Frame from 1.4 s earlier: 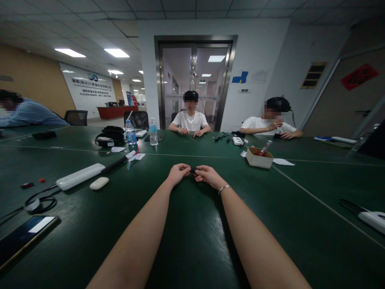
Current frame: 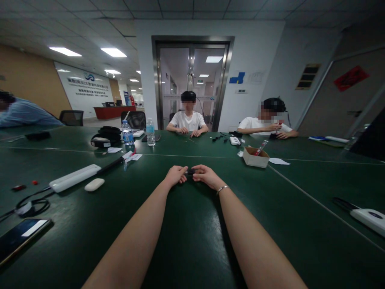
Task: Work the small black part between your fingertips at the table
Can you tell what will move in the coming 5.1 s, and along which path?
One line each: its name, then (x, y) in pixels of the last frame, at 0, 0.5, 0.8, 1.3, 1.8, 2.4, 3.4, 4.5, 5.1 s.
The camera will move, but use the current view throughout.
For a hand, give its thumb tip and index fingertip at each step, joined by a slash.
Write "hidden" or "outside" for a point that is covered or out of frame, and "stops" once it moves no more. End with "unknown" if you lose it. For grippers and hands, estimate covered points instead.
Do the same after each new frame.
right hand: (211, 179)/(211, 172) (210, 176)/(212, 173) (210, 175)/(212, 174) (210, 175)/(212, 174) (211, 175)/(212, 174) (211, 175)/(211, 174) (211, 175)/(211, 174) (212, 169)/(210, 172) (212, 176)/(215, 164)

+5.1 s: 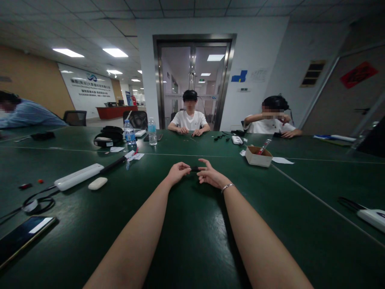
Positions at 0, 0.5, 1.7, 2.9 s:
right hand: (214, 175)/(216, 164) (215, 176)/(216, 161) (215, 169)/(213, 171) (213, 174)/(213, 171)

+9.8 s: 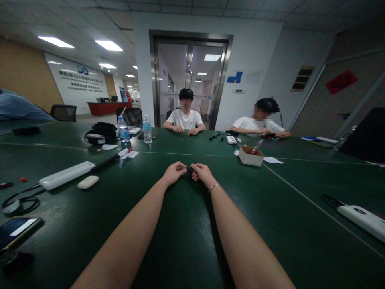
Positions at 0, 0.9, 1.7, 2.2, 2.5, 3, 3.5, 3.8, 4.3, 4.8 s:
left hand: (205, 174)/(205, 172) (205, 168)/(203, 174) (201, 166)/(200, 180) (203, 169)/(201, 173) (201, 168)/(201, 170) (201, 167)/(202, 171) stops

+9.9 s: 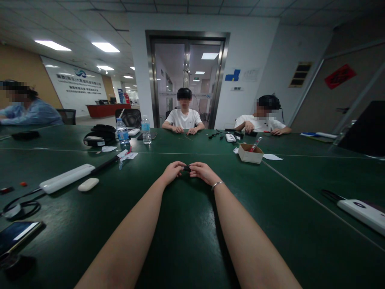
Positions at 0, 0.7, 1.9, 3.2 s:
right hand: (207, 171)/(208, 169) (207, 171)/(208, 169) (209, 171)/(208, 169) (198, 180)/(198, 174)

